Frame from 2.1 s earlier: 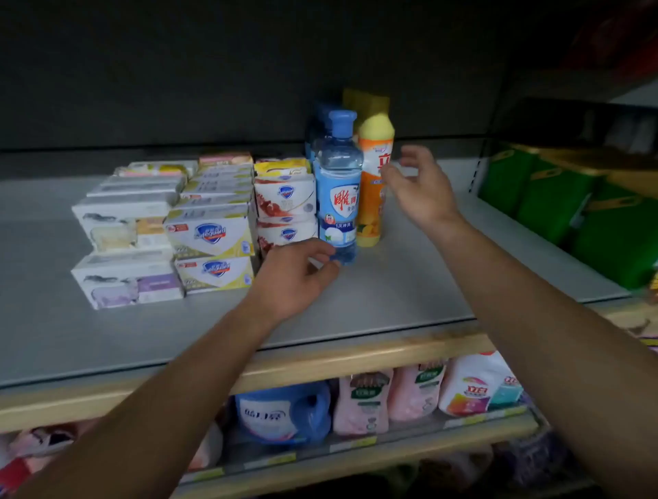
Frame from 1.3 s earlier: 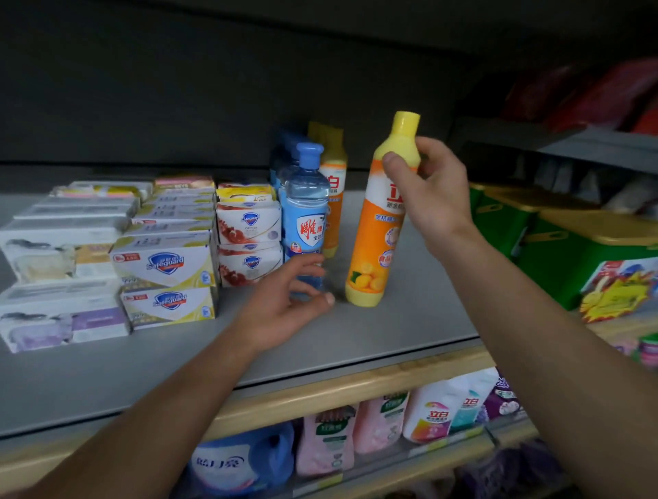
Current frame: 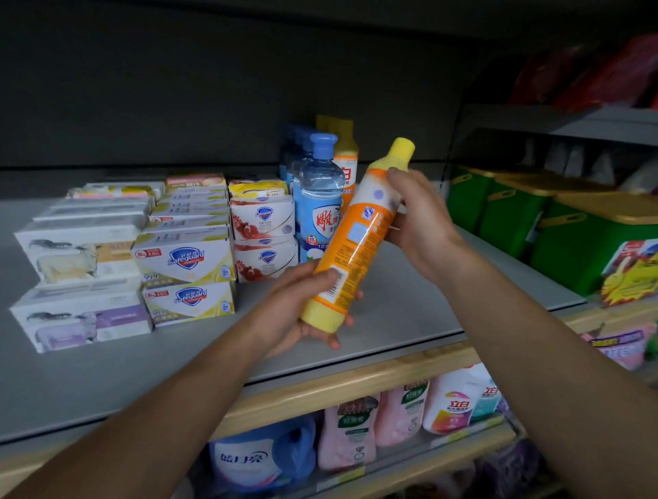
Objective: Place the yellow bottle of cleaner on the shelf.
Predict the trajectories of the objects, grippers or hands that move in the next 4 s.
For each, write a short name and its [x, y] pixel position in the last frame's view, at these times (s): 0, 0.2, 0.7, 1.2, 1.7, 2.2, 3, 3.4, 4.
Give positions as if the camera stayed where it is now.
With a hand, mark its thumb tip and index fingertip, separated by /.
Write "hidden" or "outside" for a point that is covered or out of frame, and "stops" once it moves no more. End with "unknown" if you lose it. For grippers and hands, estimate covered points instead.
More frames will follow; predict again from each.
yellow dish soap bottle with orange label: [357, 239] [347, 244] [358, 244] [349, 247] [429, 223] [437, 221] [397, 181] [383, 171] [389, 172]
left hand: [339, 277]/[350, 271] [325, 261]/[363, 280] [354, 290]/[351, 274] [335, 263]/[362, 282] [375, 310]/[372, 279] [393, 310]/[379, 287] [404, 280]/[389, 261] stops
right hand: [386, 170]/[378, 177] [386, 184]/[368, 187] [365, 169]/[383, 179] [372, 181]/[369, 187] [416, 193]/[440, 146] [417, 268]/[433, 230] [386, 212]/[400, 192] [372, 202]/[386, 188] [376, 160]/[379, 159]

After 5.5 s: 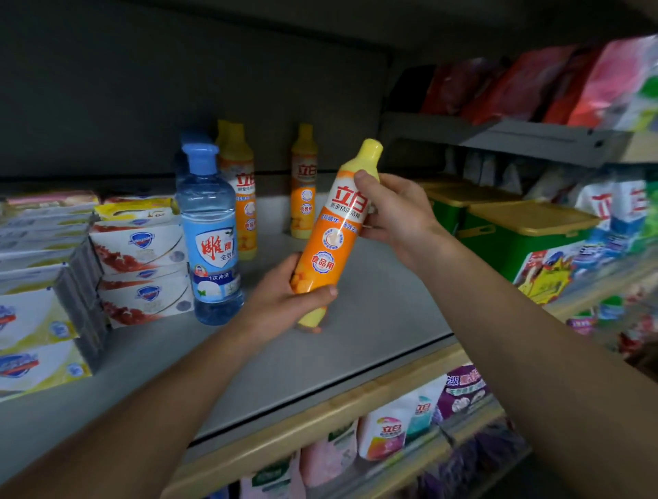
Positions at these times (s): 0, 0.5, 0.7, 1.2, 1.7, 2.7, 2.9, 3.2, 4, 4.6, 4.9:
yellow dish soap bottle with orange label: [336, 235] [344, 275] [329, 253] [309, 214] [314, 218] [306, 243] [320, 232] [352, 243] [326, 205] [314, 201] [299, 175]
left hand: [338, 290]/[326, 265] [334, 294]/[338, 296] [307, 278]/[336, 286] [326, 265]/[316, 253] [323, 259]/[320, 247] [328, 276]/[333, 264] [332, 287]/[328, 267] [318, 307]/[306, 285] [319, 312]/[307, 288] stops
right hand: [354, 172]/[358, 179] [364, 215]/[346, 234] [367, 208]/[346, 211] [318, 158]/[333, 157] [324, 157]/[338, 152] [317, 189]/[330, 178] [319, 200]/[342, 157] [344, 214]/[371, 171] [314, 237]/[329, 217] [306, 227]/[320, 210] [311, 185]/[314, 179]

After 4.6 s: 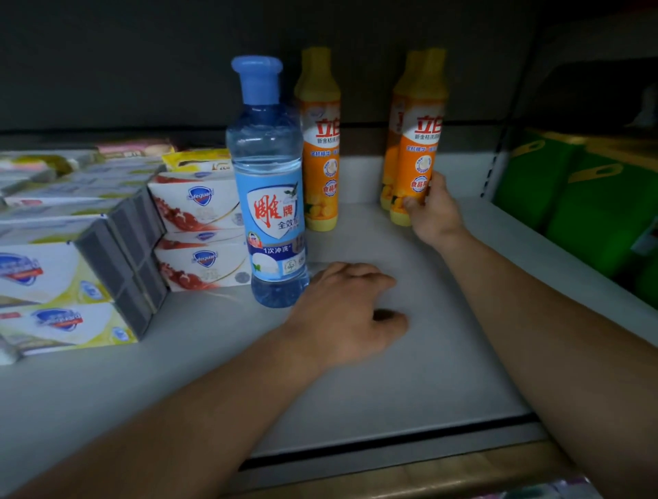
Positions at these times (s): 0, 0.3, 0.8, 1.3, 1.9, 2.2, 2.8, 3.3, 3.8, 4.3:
yellow dish soap bottle with orange label: [419, 144] [400, 50] stops
yellow dish soap bottle with orange label: [320, 144] [320, 144] [322, 142] [422, 151] [433, 242] [420, 241] [400, 212] [418, 210] [410, 251] [424, 237]
left hand: [407, 318]/[397, 273] [404, 317]/[397, 274] [398, 311]/[387, 288] [403, 263]/[377, 223] [423, 251]/[437, 257] [403, 246]/[437, 263] [377, 221]/[445, 247] [426, 263]/[415, 245] [390, 224]/[467, 286] [441, 296]/[438, 264]
right hand: [400, 197]/[423, 176] [416, 136]/[421, 128] [308, 108]/[332, 81] [426, 100]/[441, 61] [459, 113]/[433, 153] [476, 120]/[447, 135] [475, 90]/[425, 122] [431, 90]/[461, 106] [430, 152]/[440, 179] [436, 149]/[443, 129]

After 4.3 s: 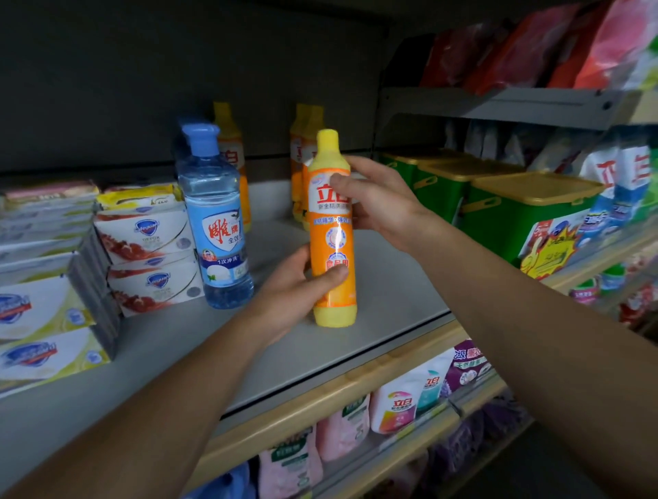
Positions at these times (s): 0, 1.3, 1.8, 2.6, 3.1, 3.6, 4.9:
yellow dish soap bottle with orange label: [332, 231] [376, 209] [343, 185] [345, 182] [321, 136] stops
yellow dish soap bottle with orange label: [231, 159] [231, 159] [231, 159] [231, 159] [231, 159] [232, 166] [336, 221]
left hand: [347, 266]/[343, 250] [340, 297]/[317, 272] [336, 298]/[318, 267] [339, 298]/[324, 266] [324, 289]/[318, 266] [322, 282]/[316, 275] [354, 260]/[339, 241]
right hand: [329, 179]/[331, 165] [350, 275]/[365, 240] [334, 234]/[344, 215] [328, 225]/[337, 209] [325, 204]/[322, 205] [222, 147]/[239, 132] [337, 152]/[343, 153]

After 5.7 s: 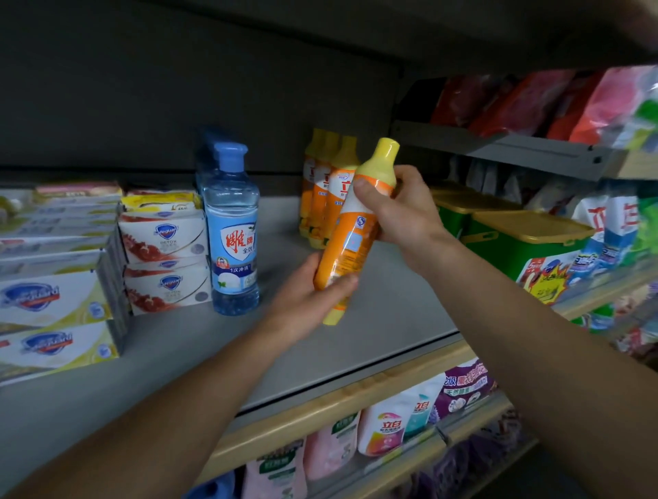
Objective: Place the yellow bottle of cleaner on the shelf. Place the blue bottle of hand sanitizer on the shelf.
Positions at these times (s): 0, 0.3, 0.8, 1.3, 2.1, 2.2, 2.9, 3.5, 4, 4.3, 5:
yellow dish soap bottle with orange label: [355, 231] [349, 244] [350, 247] [338, 256] [349, 248] [348, 243] [351, 236] [363, 216] [361, 211] [357, 210] [355, 209]
left hand: [357, 272]/[347, 260] [353, 268]/[341, 261] [337, 257]/[352, 263] [324, 251]/[360, 276] [360, 294]/[347, 262] [359, 296]/[343, 255] [347, 278]/[331, 245] [365, 245]/[344, 234] [364, 239]/[339, 228] [360, 239]/[336, 227] [300, 272]/[287, 253]
right hand: [354, 178]/[379, 172] [351, 177]/[362, 184] [347, 178]/[364, 181] [353, 195]/[342, 204] [355, 200]/[354, 175] [360, 204]/[360, 175] [405, 305]/[407, 293] [409, 303]/[410, 295] [408, 304]/[411, 298] [408, 305]/[411, 298] [390, 312]/[395, 303]

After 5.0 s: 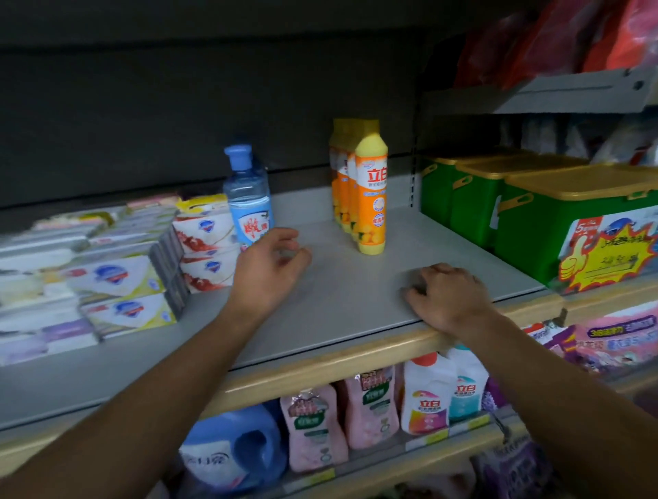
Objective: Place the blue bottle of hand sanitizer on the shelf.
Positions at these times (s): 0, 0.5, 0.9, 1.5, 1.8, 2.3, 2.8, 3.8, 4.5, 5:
clear blue bottle with blue cap: [249, 211] [256, 221] [269, 238] [278, 244] [290, 253] [281, 245] [304, 251] [299, 267] [298, 235] [313, 222]
left hand: [306, 250]/[297, 235] [270, 225]/[244, 206] [275, 239]/[269, 225] [277, 234]/[280, 236] [277, 238]/[292, 232] [266, 230]/[268, 219] [292, 243]/[276, 211] [285, 233]/[286, 240] [303, 250]/[266, 191] [273, 280]/[273, 256]
right hand: [406, 287]/[418, 280] [317, 308]/[327, 283] [321, 307]/[326, 286] [279, 296]/[293, 259] [316, 274]/[289, 284] [288, 300]/[298, 268] [329, 267]/[300, 274] [310, 272]/[294, 282] [290, 291]/[309, 253] [302, 273]/[321, 242]

